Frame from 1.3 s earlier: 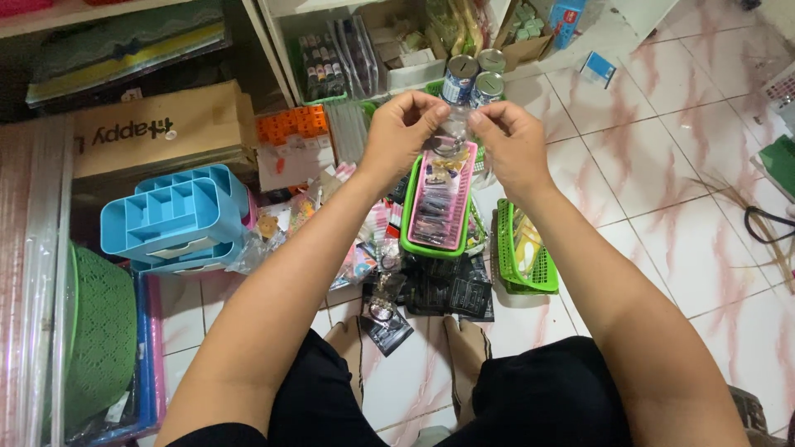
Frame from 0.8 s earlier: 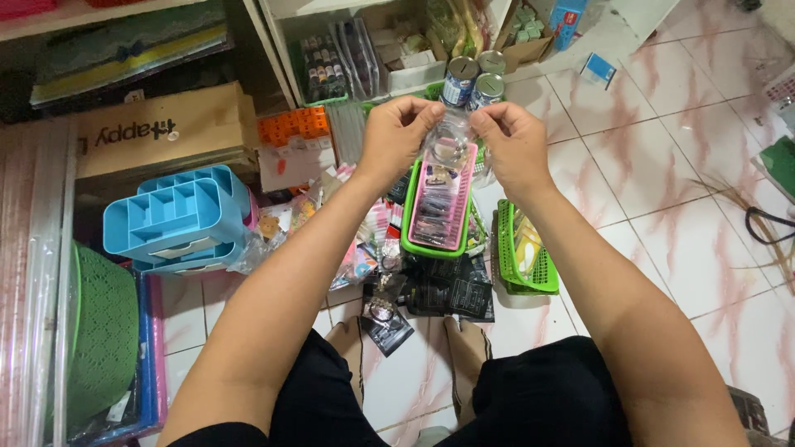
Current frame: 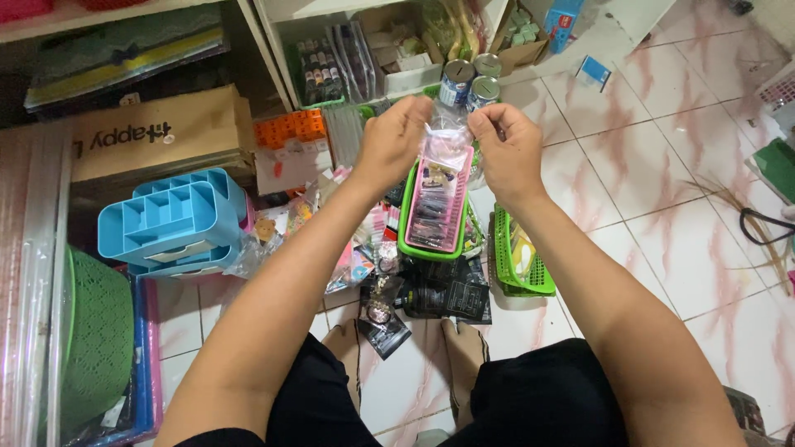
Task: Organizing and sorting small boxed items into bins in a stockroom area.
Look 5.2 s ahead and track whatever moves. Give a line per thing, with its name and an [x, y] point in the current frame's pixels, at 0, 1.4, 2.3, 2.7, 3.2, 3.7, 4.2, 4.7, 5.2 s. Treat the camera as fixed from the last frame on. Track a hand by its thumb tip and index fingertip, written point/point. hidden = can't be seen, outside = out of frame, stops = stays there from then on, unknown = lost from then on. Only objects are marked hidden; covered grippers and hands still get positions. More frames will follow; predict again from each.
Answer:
clear packet with ring-shaped hair tie: [447, 134] [447, 137] [438, 182] [441, 187] [439, 189] [430, 192] [431, 192] [453, 164] [445, 174]
left hand: [428, 101]/[424, 116] [439, 128]/[437, 127] [421, 199]/[422, 181] [416, 195]/[424, 181] [418, 180]/[428, 166] [417, 185]/[428, 176] [417, 188]/[427, 179] [451, 178]/[451, 166] [439, 177]/[434, 168]
right hand: [473, 118]/[472, 122] [455, 145]/[466, 117] [452, 173]/[457, 174] [458, 188]/[458, 181] [453, 195]/[454, 188] [444, 205]/[443, 203] [444, 206]/[445, 207] [462, 165]/[460, 149] [453, 183]/[454, 173]

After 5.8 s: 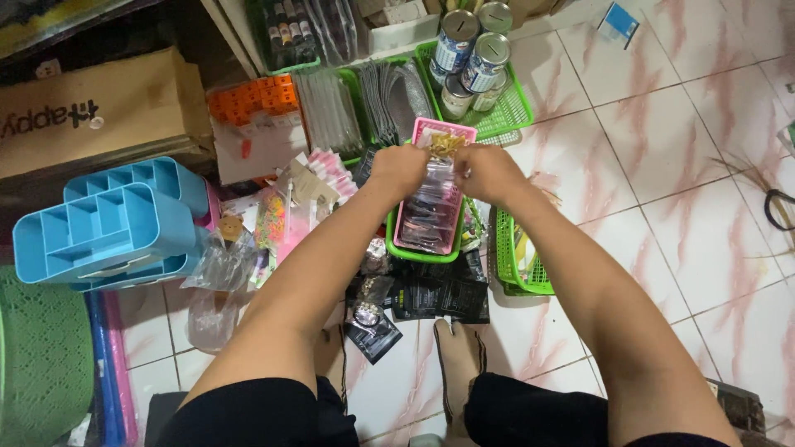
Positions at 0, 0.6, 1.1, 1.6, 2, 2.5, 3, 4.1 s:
left hand: [418, 165]/[419, 164] [420, 169]/[422, 162] [422, 180]/[422, 165] [422, 173]/[423, 160] [411, 169]/[421, 159] [418, 167]/[433, 154] [422, 180]/[422, 169] [308, 202]/[316, 192]
right hand: [459, 183]/[459, 174] [450, 189]/[446, 184] [454, 184]/[456, 175] [461, 183]/[459, 171] [454, 176]/[446, 166] [450, 179]/[444, 168] [445, 182]/[440, 163] [358, 202]/[355, 193]

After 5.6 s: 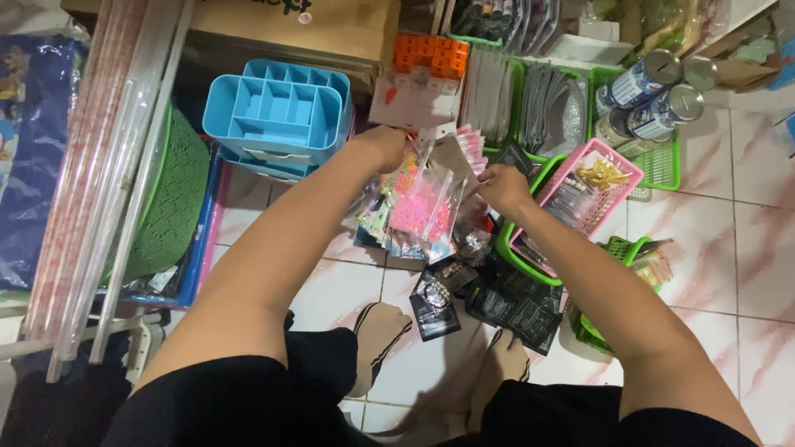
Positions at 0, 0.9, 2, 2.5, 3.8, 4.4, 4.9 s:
plastic-wrapped pink bear mirror: hidden hidden [318, 237] [315, 242] [230, 57] [228, 93] [228, 93]
plastic-wrapped blue bear mirror: [366, 192] [360, 181] [407, 152] [379, 116] [304, 83] [298, 84] [313, 112]
left hand: [400, 151]/[398, 143] [361, 190]/[361, 187] [336, 237]/[342, 231] [326, 255]/[336, 234] [279, 69]/[273, 74] [339, 81]/[328, 70] [442, 164]/[436, 157]
right hand: [475, 188]/[482, 182] [423, 200]/[422, 191] [426, 172]/[427, 160] [408, 142]/[402, 128] [353, 118]/[335, 103] [390, 118]/[362, 98] [506, 173]/[497, 168]

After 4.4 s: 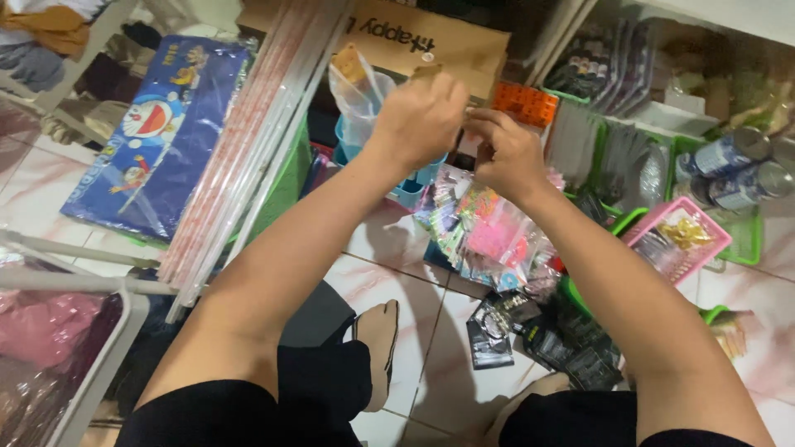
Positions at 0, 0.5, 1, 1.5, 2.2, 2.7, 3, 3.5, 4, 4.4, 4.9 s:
plastic-wrapped blue bear mirror: [429, 106] [419, 138] stops
black sachet: hidden hidden hidden hidden hidden hidden [498, 306] [481, 312] [499, 297] [534, 276] [558, 275]
clear packet with pearl hair tie: hidden hidden [539, 276] hidden hidden [512, 277] [483, 322] [474, 330] [484, 327] [494, 324] [507, 319]
left hand: [455, 109]/[449, 99] [516, 196]/[510, 190] [530, 254]/[534, 253] [528, 261]/[526, 254] [534, 270]/[536, 261] [518, 278]/[522, 260] [470, 329]/[472, 328] [462, 340]/[464, 343] [467, 321]/[466, 322] [480, 332]/[478, 328] [523, 322]/[521, 314]
right hand: [487, 145]/[468, 126] [577, 213]/[568, 207] [596, 261]/[588, 255] [575, 312]/[581, 315] [549, 327]/[551, 325] [537, 317]/[537, 310] [520, 320]/[524, 301] [504, 328]/[506, 325] [523, 296]/[529, 293] [566, 280]/[566, 275] [607, 273]/[603, 262]

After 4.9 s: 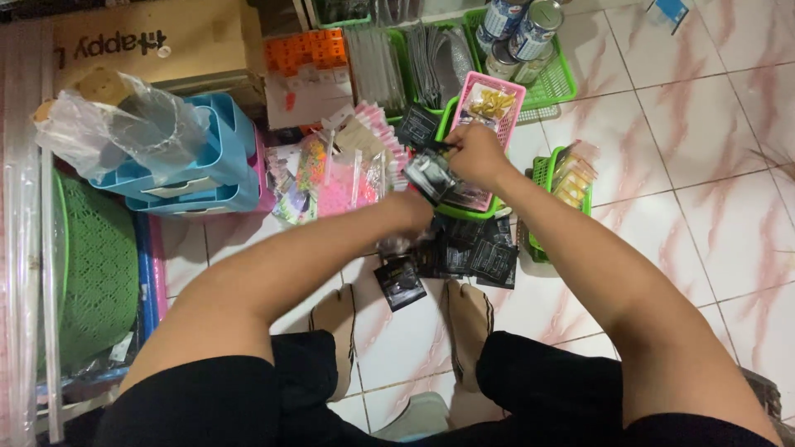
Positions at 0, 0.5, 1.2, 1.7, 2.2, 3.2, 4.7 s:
black sachet: [430, 175] [430, 152] [411, 176] stops
clear packet with pearl hair tie: [397, 238] [385, 153] [369, 264] [385, 247] [400, 230] [464, 101] [474, 119]
clear packet with pearl hair tie: [392, 245] [392, 245] [393, 259] [394, 268] [413, 241] [513, 107] [497, 116]
left hand: [415, 232]/[412, 226] [379, 145]/[378, 143] [392, 250]/[383, 246] [391, 266]/[388, 262] [414, 233]/[408, 227] [467, 93]/[461, 72] [477, 117]/[480, 104]
right hand: [454, 151]/[448, 143] [450, 139]/[451, 127] [420, 237]/[418, 232] [422, 237]/[423, 232] [424, 181]/[422, 180] [528, 112]/[527, 107] [510, 117]/[508, 107]

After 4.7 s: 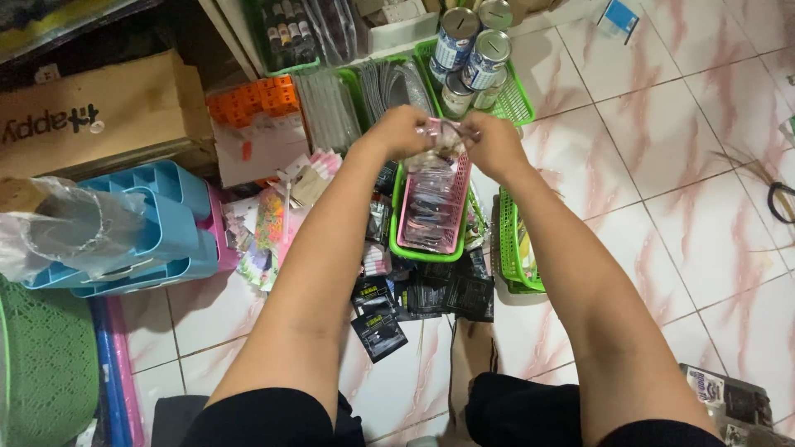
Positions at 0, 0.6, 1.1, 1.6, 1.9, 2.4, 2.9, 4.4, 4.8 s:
clear packet with pearl hair tie: [429, 147] [430, 161] [431, 145] [449, 129] [444, 159] [444, 163] [445, 164] hidden hidden
clear packet with pearl hair tie: [452, 139] [442, 151] [455, 141] [473, 130] [476, 150] [471, 150] [469, 151] [460, 147] [453, 153]
left hand: [432, 143]/[434, 129] [413, 168]/[431, 142] [428, 136]/[436, 121] [463, 116]/[453, 96] [426, 172]/[441, 144] [419, 176]/[438, 157] [426, 174]/[439, 154] [443, 161]/[446, 153] [431, 159]/[439, 149]
right hand: [466, 140]/[462, 130] [456, 167]/[447, 159] [462, 144]/[455, 127] [473, 133]/[477, 123] [475, 148]/[490, 142] [472, 154]/[491, 140] [472, 154]/[490, 138] [465, 137]/[470, 138] [461, 150]/[466, 139]

